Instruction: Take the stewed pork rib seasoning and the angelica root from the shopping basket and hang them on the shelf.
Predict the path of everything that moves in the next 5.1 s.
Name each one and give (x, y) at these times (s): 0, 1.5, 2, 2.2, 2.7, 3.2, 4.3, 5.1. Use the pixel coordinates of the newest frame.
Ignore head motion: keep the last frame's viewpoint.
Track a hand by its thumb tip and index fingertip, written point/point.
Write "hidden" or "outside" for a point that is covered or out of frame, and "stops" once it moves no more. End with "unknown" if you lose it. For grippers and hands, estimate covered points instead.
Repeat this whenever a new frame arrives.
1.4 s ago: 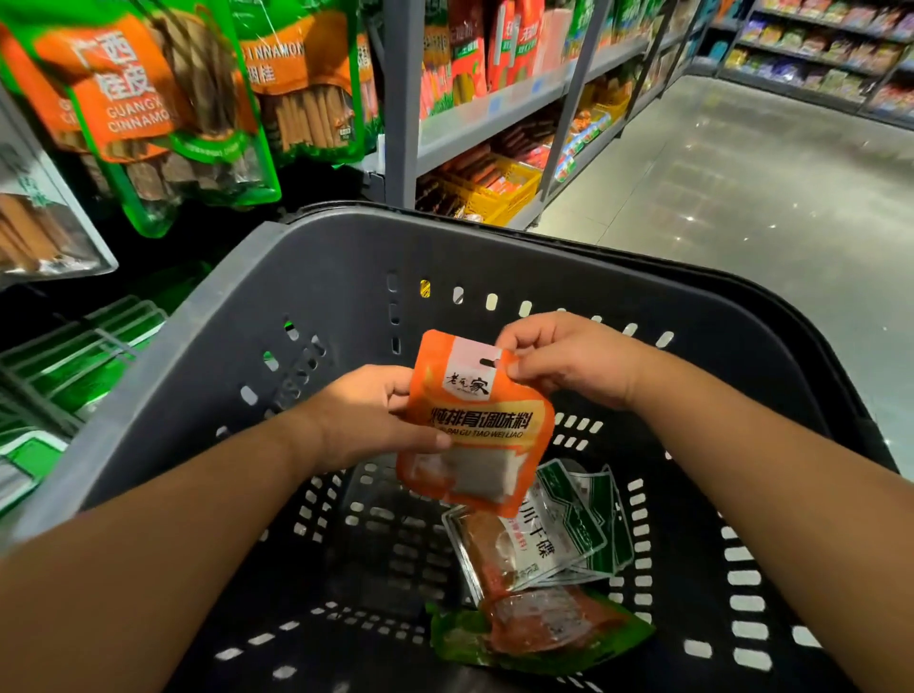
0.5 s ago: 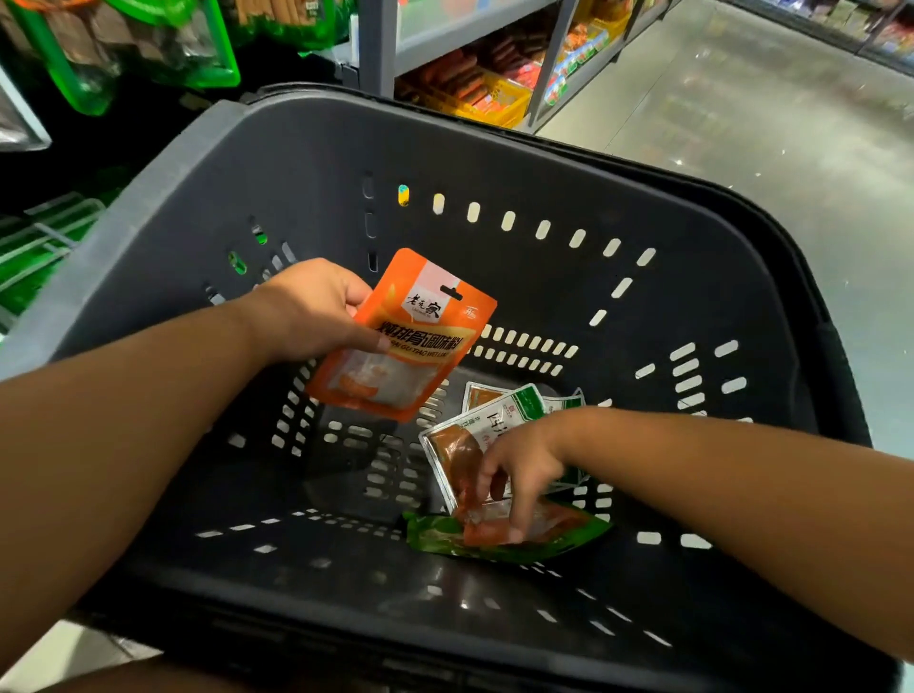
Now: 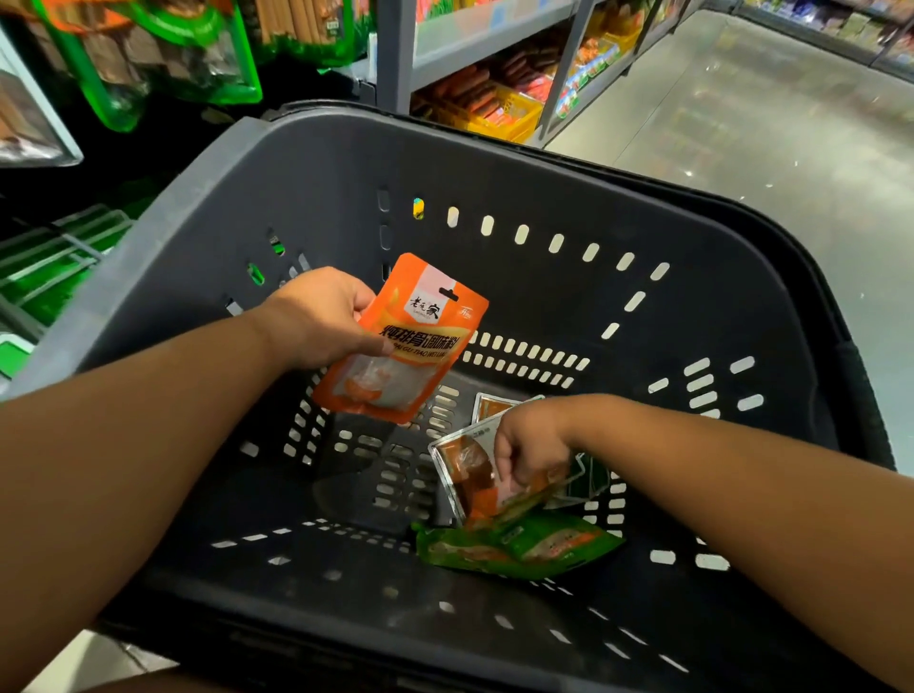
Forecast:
orange pork rib seasoning packet: (401, 340) (390, 321) (373, 338) (354, 340) (359, 334) (361, 340) (348, 305) (312, 151)
orange pork rib seasoning packet: (517, 496) (456, 329) (417, 350) (393, 350) (390, 347) (395, 350) (386, 309) (378, 134)
green angelica root packet: (471, 550) (471, 550) (471, 550) (471, 550) (471, 550) (466, 548) (478, 358) (528, 193)
left hand: (394, 348)/(391, 338) (449, 334)/(453, 311) (411, 329)/(407, 326) (386, 331)/(379, 330) (389, 327)/(381, 325) (396, 330)/(386, 327) (376, 295)/(364, 303) (377, 157)/(377, 162)
right hand: (513, 486)/(501, 484) (458, 247)/(475, 253) (448, 288)/(470, 287) (457, 350)/(470, 328) (459, 509)/(437, 467) (490, 576)/(465, 534) (503, 321)/(502, 330) (543, 63)/(539, 52)

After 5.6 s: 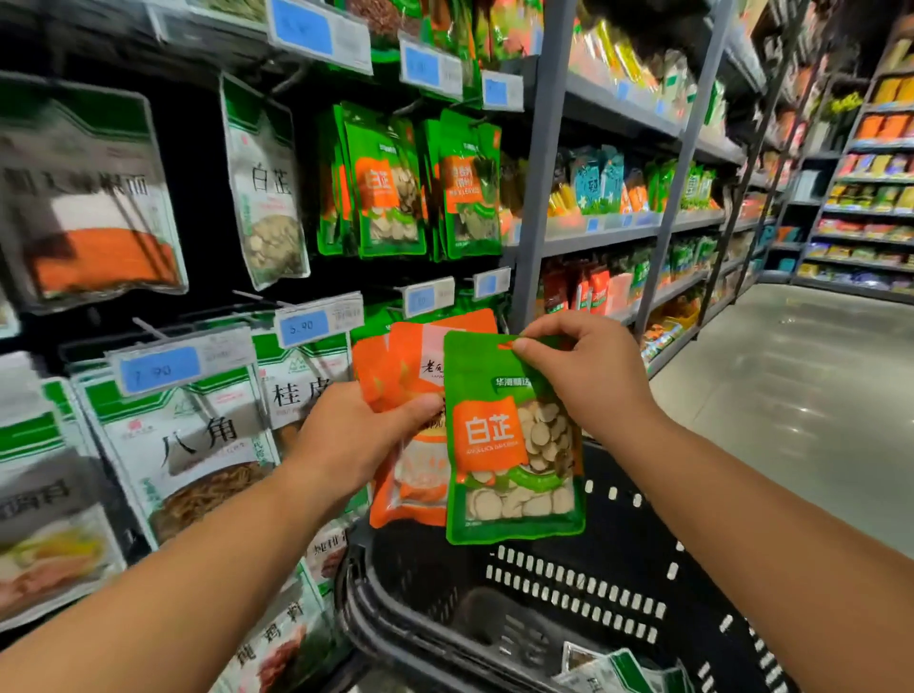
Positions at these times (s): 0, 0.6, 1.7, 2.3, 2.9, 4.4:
orange pork rib seasoning packet: (383, 407) (245, 334) (246, 181) (272, 174) (260, 175) (123, 176)
orange pork rib seasoning packet: (426, 424) (296, 383) (295, 222) (307, 199) (294, 207) (256, 221)
green angelica root packet: (513, 437) (425, 389) (442, 194) (435, 177) (420, 185) (386, 189)
left hand: (435, 398)/(433, 399) (312, 328)/(311, 338) (270, 163)/(259, 188) (289, 144)/(285, 147) (274, 153)/(271, 156) (189, 163)/(174, 152)
right hand: (515, 338)/(523, 340) (425, 263)/(461, 233) (467, 185)/(467, 200) (459, 166)/(459, 178) (443, 176)/(447, 192) (276, 201)/(303, 179)

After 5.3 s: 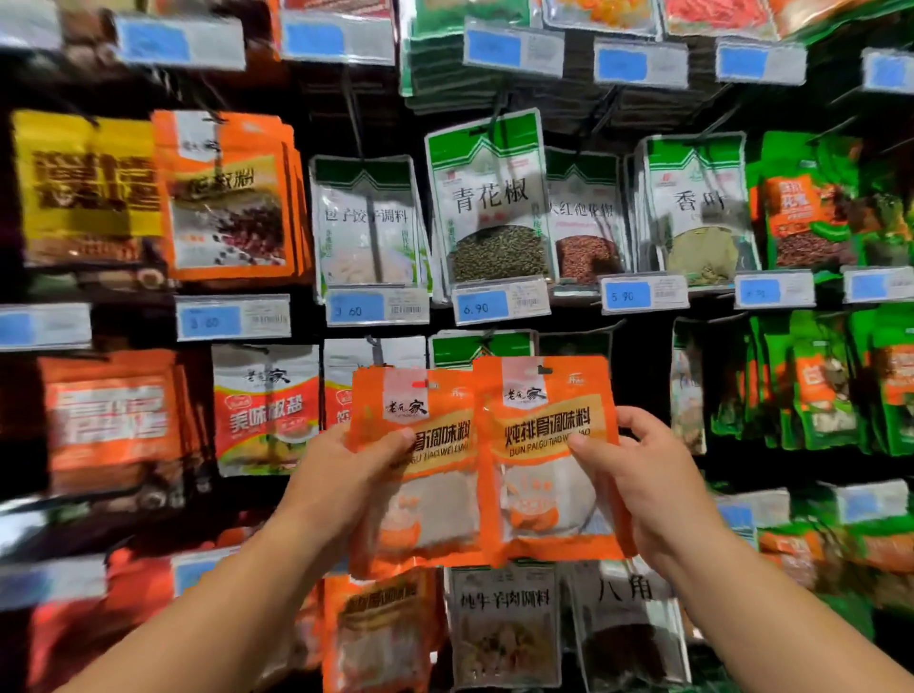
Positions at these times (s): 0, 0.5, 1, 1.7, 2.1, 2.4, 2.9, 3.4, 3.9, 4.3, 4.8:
orange pork rib seasoning packet: (417, 472) (345, 570) (346, 683) (364, 643) (373, 639) (371, 630) (358, 626) (358, 626) hidden hidden hidden
orange pork rib seasoning packet: (551, 459) (476, 533) (484, 595) (471, 601) (481, 610) (465, 645) (461, 681) (400, 680) (387, 649) (389, 641) (387, 621)
left hand: (418, 426)/(412, 434) (338, 523)/(345, 524) (326, 639)/(340, 636) (353, 605)/(363, 599) (358, 604)/(366, 600) (361, 588)/(367, 590) (325, 615)/(320, 607) (342, 627)/(357, 663) (333, 599)/(355, 628) (334, 591)/(351, 626) (338, 574)/(345, 598)
right hand: (568, 440)/(577, 425) (490, 511)/(501, 494) (495, 581)/(503, 555) (486, 588)/(492, 563) (495, 597)/(501, 572) (480, 622)/(487, 601) (474, 658)/(480, 640) (423, 641)/(422, 635) (432, 596)/(413, 621) (432, 581)/(410, 607) (423, 574)/(427, 623)

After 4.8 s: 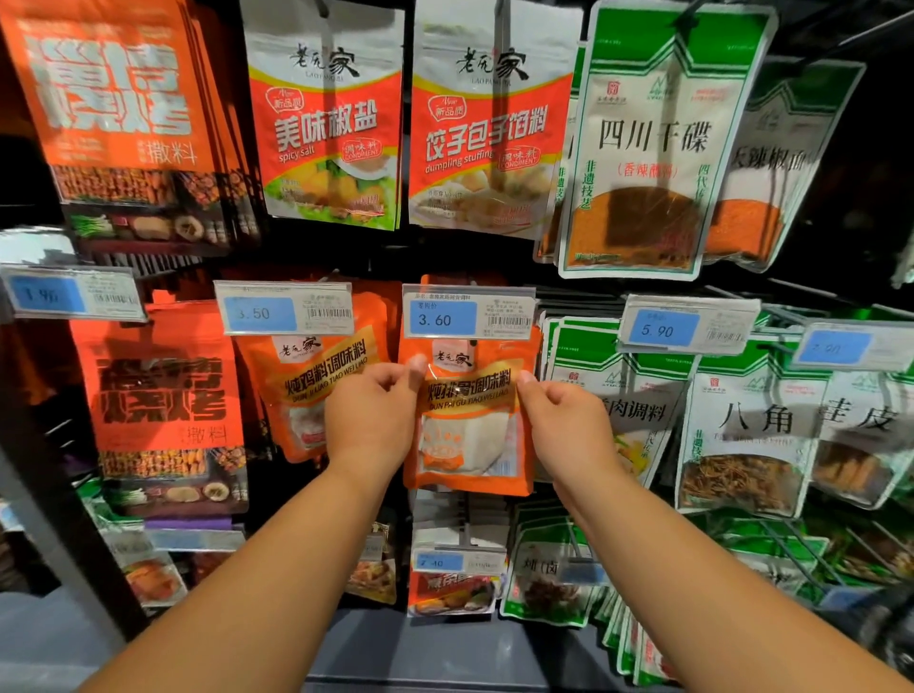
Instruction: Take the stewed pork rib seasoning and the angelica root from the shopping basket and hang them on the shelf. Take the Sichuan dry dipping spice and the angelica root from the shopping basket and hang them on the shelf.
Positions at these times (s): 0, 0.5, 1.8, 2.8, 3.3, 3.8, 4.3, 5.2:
left hand: (416, 351)/(421, 378) (418, 365)/(408, 379) outside outside outside outside outside outside
right hand: (519, 366)/(514, 417) (531, 380)/(533, 422) outside outside outside outside outside outside

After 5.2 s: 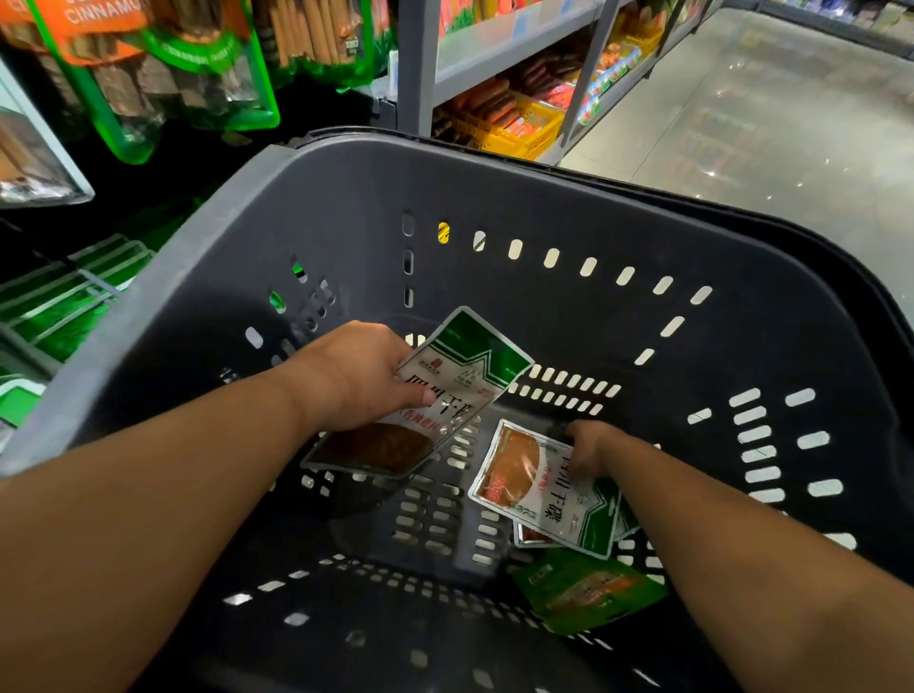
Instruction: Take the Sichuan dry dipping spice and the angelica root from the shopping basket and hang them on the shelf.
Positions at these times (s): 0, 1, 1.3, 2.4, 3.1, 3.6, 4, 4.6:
white-green Sichuan dipping spice packet: (421, 397) (410, 364) (402, 379) (396, 343) (393, 383) (403, 390) stops
white-green Sichuan dipping spice packet: (547, 487) (524, 411) (465, 398) (450, 341) (410, 387) (411, 395) (413, 400) (407, 395)
white-green Sichuan dipping spice packet: (557, 526) (557, 526) (557, 526) (557, 526) (557, 526) (557, 526) (553, 483) (543, 480)
left hand: (435, 388)/(422, 386) (422, 349)/(402, 358) (455, 345)/(436, 367) (439, 298)/(459, 302) (433, 336)/(416, 357) (436, 349)/(411, 370) (439, 358)/(412, 378) (439, 357)/(413, 380)
right hand: (577, 480)/(564, 448) (516, 378)/(511, 367) (465, 344)/(466, 342) (484, 271)/(493, 262) (495, 330)/(513, 328) (563, 396)/(577, 407) (568, 425)/(584, 441) (594, 468)/(602, 472)

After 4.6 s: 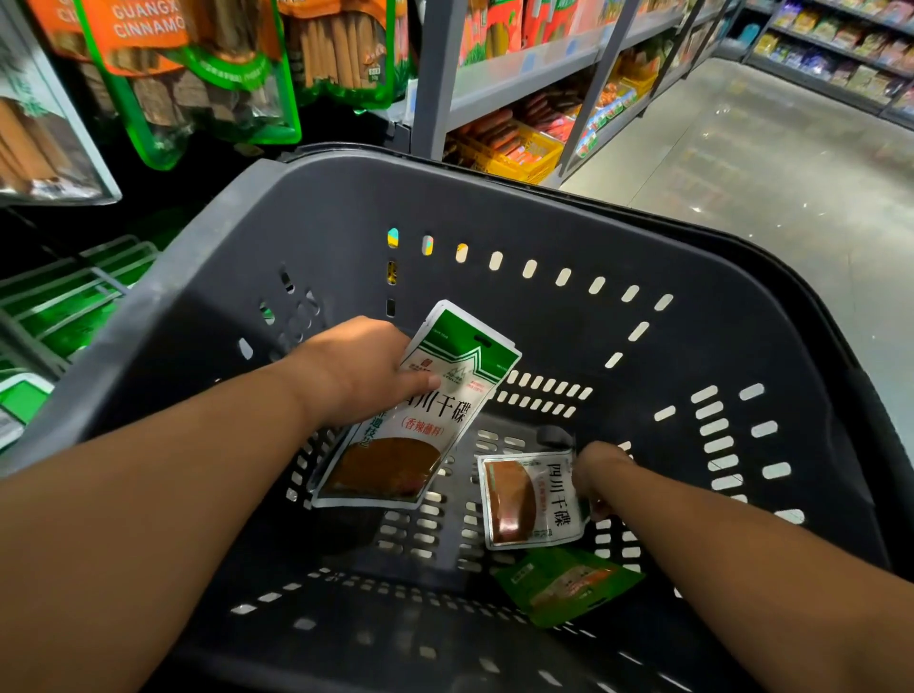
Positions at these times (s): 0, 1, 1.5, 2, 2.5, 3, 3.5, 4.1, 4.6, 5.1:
green angelica root packet: (566, 584) (566, 584) (566, 584) (566, 584) (575, 592) (547, 577) (553, 472) (573, 331) hidden hidden
white-green Sichuan dipping spice packet: (407, 406) (400, 370) (383, 382) (384, 405) (385, 406) (380, 406) (359, 378) (334, 312) hidden hidden
white-green Sichuan dipping spice packet: (417, 407) (418, 364) (405, 376) (407, 398) (408, 399) (402, 397) (381, 371) (361, 309) hidden hidden
white-green Sichuan dipping spice packet: (536, 499) (495, 380) (475, 379) (472, 412) (469, 414) (463, 411) (433, 377) (451, 305) hidden hidden
left hand: (444, 373)/(417, 393) (450, 326)/(442, 351) (455, 338)/(445, 357) (453, 357)/(439, 378) (457, 362)/(434, 378) (457, 360)/(433, 380) (424, 330)/(389, 351) (404, 264)/(379, 304) unknown
right hand: (583, 489)/(591, 493) (530, 303)/(522, 309) (522, 294)/(514, 303) (548, 444)/(554, 444) (582, 601)/(539, 561) (580, 569)/(567, 561) (553, 422)/(555, 429) (559, 247)/(561, 260) outside unknown

